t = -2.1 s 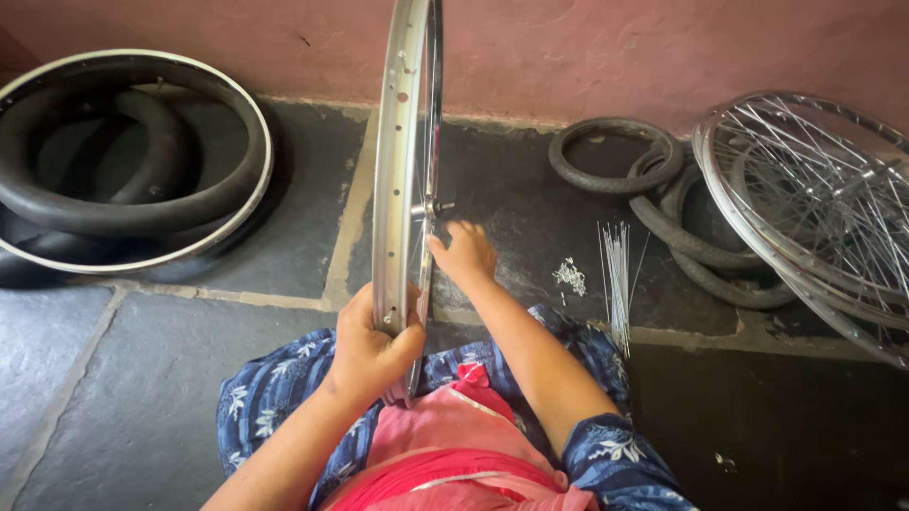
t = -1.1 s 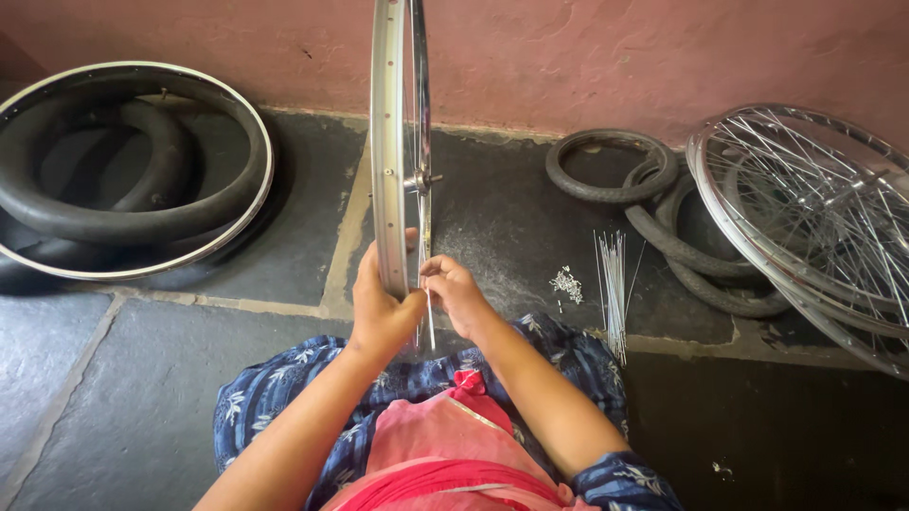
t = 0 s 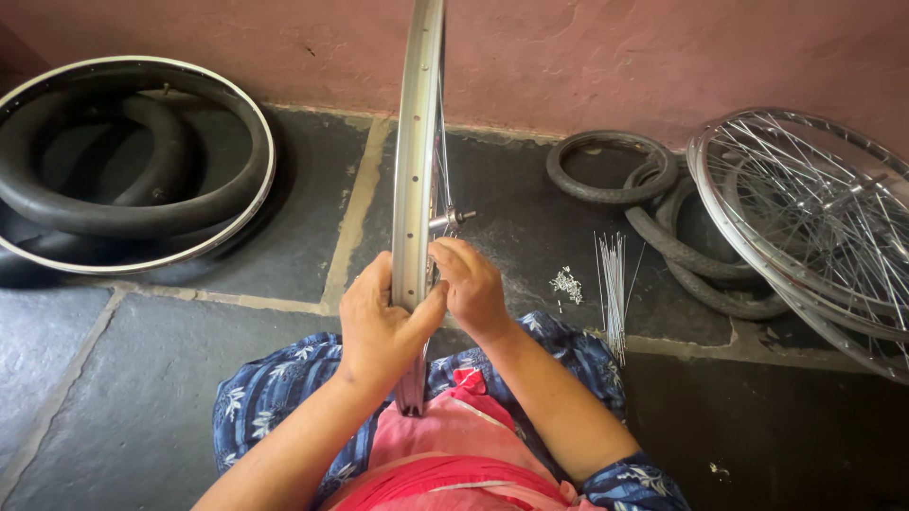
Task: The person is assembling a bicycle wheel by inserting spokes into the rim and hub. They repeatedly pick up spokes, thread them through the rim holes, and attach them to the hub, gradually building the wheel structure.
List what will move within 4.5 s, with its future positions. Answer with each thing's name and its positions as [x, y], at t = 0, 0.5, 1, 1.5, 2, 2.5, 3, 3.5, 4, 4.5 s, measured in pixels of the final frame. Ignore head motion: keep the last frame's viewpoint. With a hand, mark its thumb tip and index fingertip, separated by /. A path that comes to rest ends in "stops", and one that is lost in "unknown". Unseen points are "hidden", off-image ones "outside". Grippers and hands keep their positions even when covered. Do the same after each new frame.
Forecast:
partly laced bicycle wheel: [420, 210] [415, 213] [419, 218] [425, 222] [430, 227] [428, 214] [424, 188] [419, 201] [421, 222] [415, 230]
left hand: [439, 286]/[414, 285] [424, 292]/[413, 277] [436, 296]/[413, 295] [444, 306]/[420, 300] [443, 329]/[416, 280] [431, 325]/[432, 289] [427, 289]/[424, 256] [436, 290]/[431, 258] [441, 306]/[433, 271] [442, 313]/[429, 280]
right hand: [443, 263]/[433, 246] [427, 276]/[424, 256] [412, 297]/[418, 288] [417, 296]/[419, 272] [429, 295]/[472, 233] [541, 266]/[548, 246] [551, 298]/[561, 296] [551, 264]/[553, 255] [420, 298]/[423, 286] [413, 311]/[412, 300]

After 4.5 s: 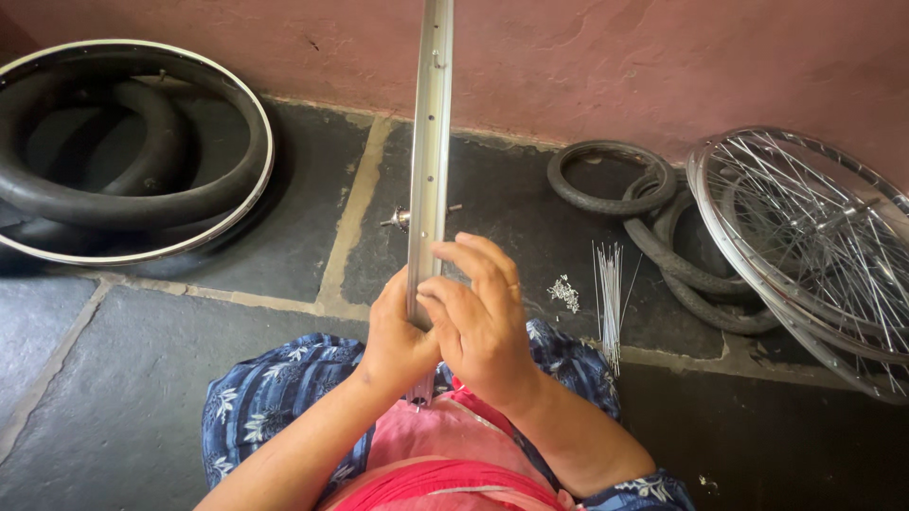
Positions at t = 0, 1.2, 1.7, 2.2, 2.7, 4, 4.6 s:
partly laced bicycle wheel: [428, 213] [434, 220] [435, 225] [436, 226] [439, 228] [428, 232] [441, 249]
small spoke nipple: [420, 294] [418, 311] [424, 315] [427, 316] [433, 325] [421, 331] hidden
left hand: [452, 303]/[440, 268] [454, 315]/[444, 281] [457, 322]/[444, 280] [450, 321]/[441, 282] [455, 333]/[448, 287] [439, 331]/[429, 299] [364, 347]/[370, 289]
right hand: [427, 298]/[428, 285] [428, 320]/[426, 300] [431, 324]/[430, 304] [425, 321]/[438, 307] [428, 340]/[438, 315] [420, 338]/[433, 333] [453, 345]/[452, 323]

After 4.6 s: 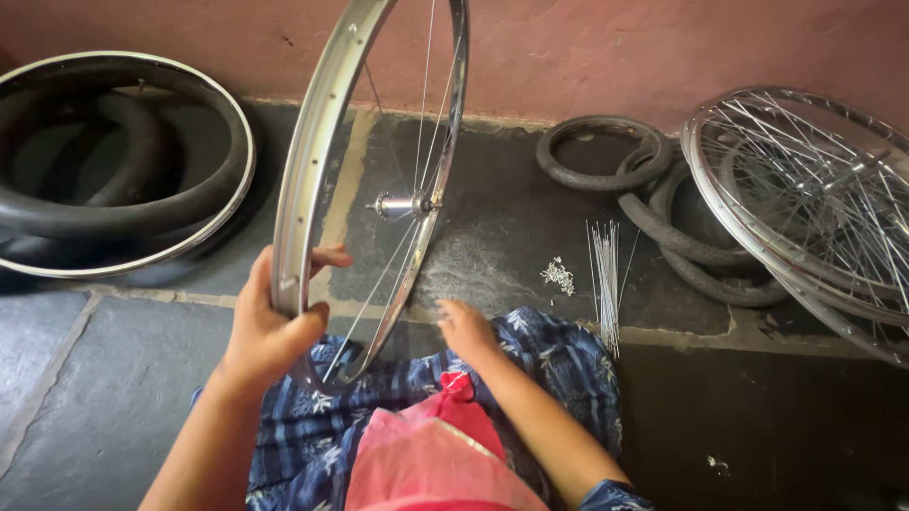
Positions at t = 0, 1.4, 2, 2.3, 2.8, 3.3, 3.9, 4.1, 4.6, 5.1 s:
partly laced bicycle wheel: [392, 206] [395, 208] [380, 189] [341, 187] [453, 226] [431, 202] [369, 190] [364, 175] [362, 203] [411, 213]
left hand: [315, 314]/[316, 252] [416, 234]/[409, 210] [402, 195]/[392, 193] [380, 193]/[375, 193] [432, 222]/[421, 226] [401, 198]/[395, 203] [393, 176]/[398, 161] [389, 178]/[384, 182] [405, 206]/[395, 205] [410, 214]/[399, 218]
right hand: [438, 321]/[436, 299] [378, 397]/[379, 334] [385, 401]/[387, 378] [403, 356]/[384, 341] [501, 245]/[452, 178] [396, 417]/[376, 413] [395, 351]/[379, 353] [387, 310]/[374, 308] [438, 226]/[441, 194] [386, 405]/[362, 334]

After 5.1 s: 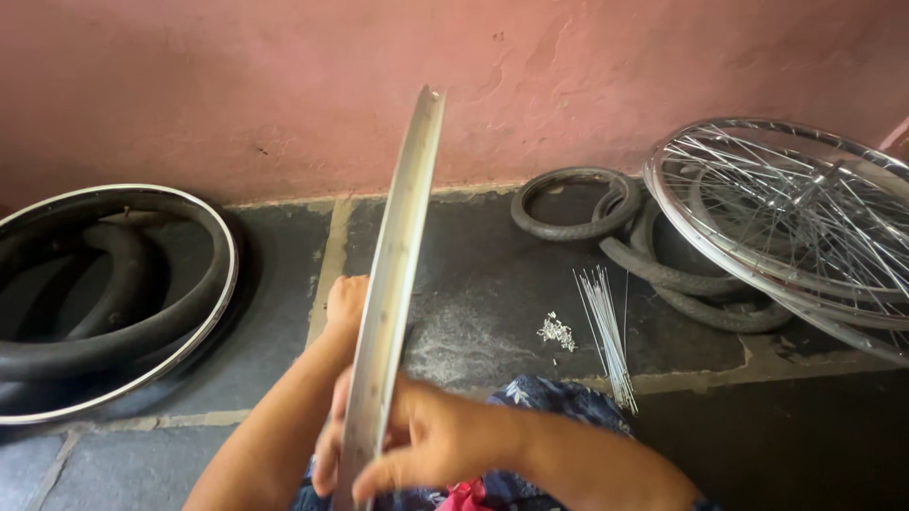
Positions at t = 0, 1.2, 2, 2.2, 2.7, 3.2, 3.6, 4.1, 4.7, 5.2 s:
partly laced bicycle wheel: [384, 295] [347, 273] [364, 315] [354, 296] [341, 295] [377, 291] [408, 286] [386, 288] [398, 294] [386, 296]
metal spoke: hidden hidden hidden hidden hidden hidden hidden [612, 347] [617, 332] [561, 351]
left hand: [388, 293]/[379, 299] [355, 250]/[357, 256] [379, 294]/[368, 304] [366, 287]/[364, 293] [375, 280]/[367, 283] [407, 279]/[395, 282] [424, 271]/[420, 275] [411, 280]/[402, 283] [421, 286]/[417, 287] [419, 283]/[411, 285]
right hand: [369, 493]/[339, 423] [391, 400]/[389, 390] [383, 486]/[334, 381] [389, 504]/[371, 484] outside/[408, 508] [602, 370]/[605, 344] [629, 382]/[673, 365] [682, 384]/[690, 385] [648, 360]/[652, 359] [470, 378]/[479, 371]

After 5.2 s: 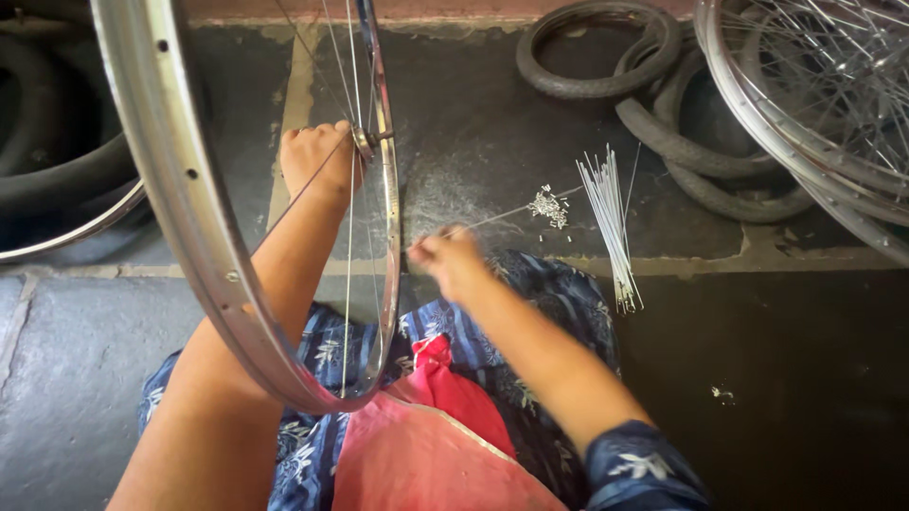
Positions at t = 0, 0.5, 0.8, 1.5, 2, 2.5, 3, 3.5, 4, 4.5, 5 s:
partly laced bicycle wheel: [324, 145] [320, 148] [331, 152] [361, 151] [366, 147] [361, 151] [365, 149] [361, 152] [359, 158] stops
metal spoke: [506, 214] [477, 220] [459, 223] [411, 232] [418, 235] [418, 263] [256, 235] [225, 229] [256, 226] stops
left hand: [359, 133]/[351, 134] [359, 141]/[346, 140] [352, 138]/[352, 142] [363, 150]/[359, 150] [353, 219]/[326, 183] [386, 256]/[385, 252] [157, 247]/[156, 249] [98, 253]/[106, 233] [169, 243]/[166, 242] stops
right hand: [417, 234]/[427, 228] [374, 258]/[373, 258] [389, 204]/[392, 181] [396, 153]/[385, 122] [412, 148]/[401, 127] [407, 152]/[394, 130] [407, 154]/[397, 131] [401, 158]/[392, 135] [395, 163]/[386, 140] stops

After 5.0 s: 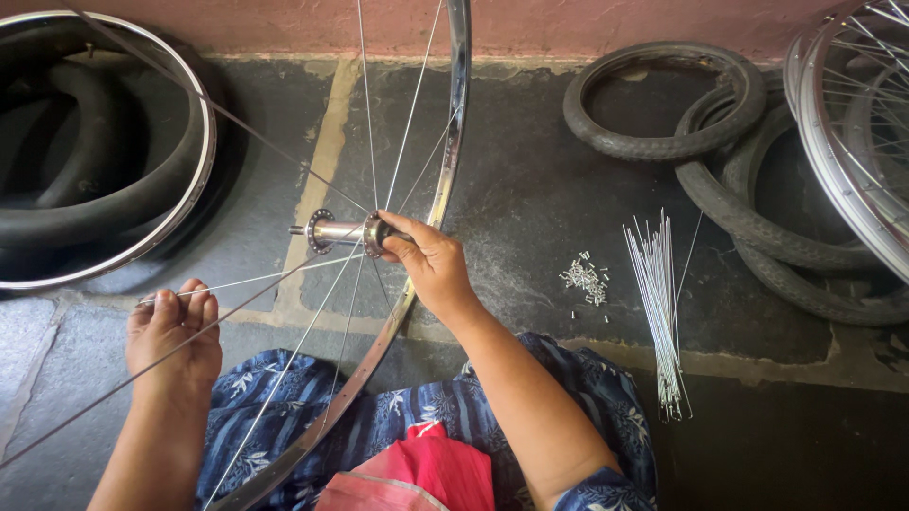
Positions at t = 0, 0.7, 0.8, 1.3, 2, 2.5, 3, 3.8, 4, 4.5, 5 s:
metal spoke: [251, 280] [258, 280] [261, 280] [374, 256] [462, 255] [474, 250] [483, 225] [517, 221] [525, 233] [528, 252] [427, 369]
left hand: [163, 293]/[160, 292] [169, 296]/[170, 297] [174, 294]/[176, 294] [278, 284]/[285, 280] [370, 253]/[359, 225] [365, 243]/[373, 217] [356, 248]/[361, 216] stops
right hand: [386, 241]/[379, 213] [388, 240]/[381, 212] [388, 241]/[380, 212] [387, 243]/[379, 216] [396, 237]/[388, 212] [410, 261]/[420, 198] [481, 219]/[480, 224] [526, 207]/[527, 213] [519, 229]/[521, 231] [503, 250]/[510, 246] [411, 401]/[402, 410]

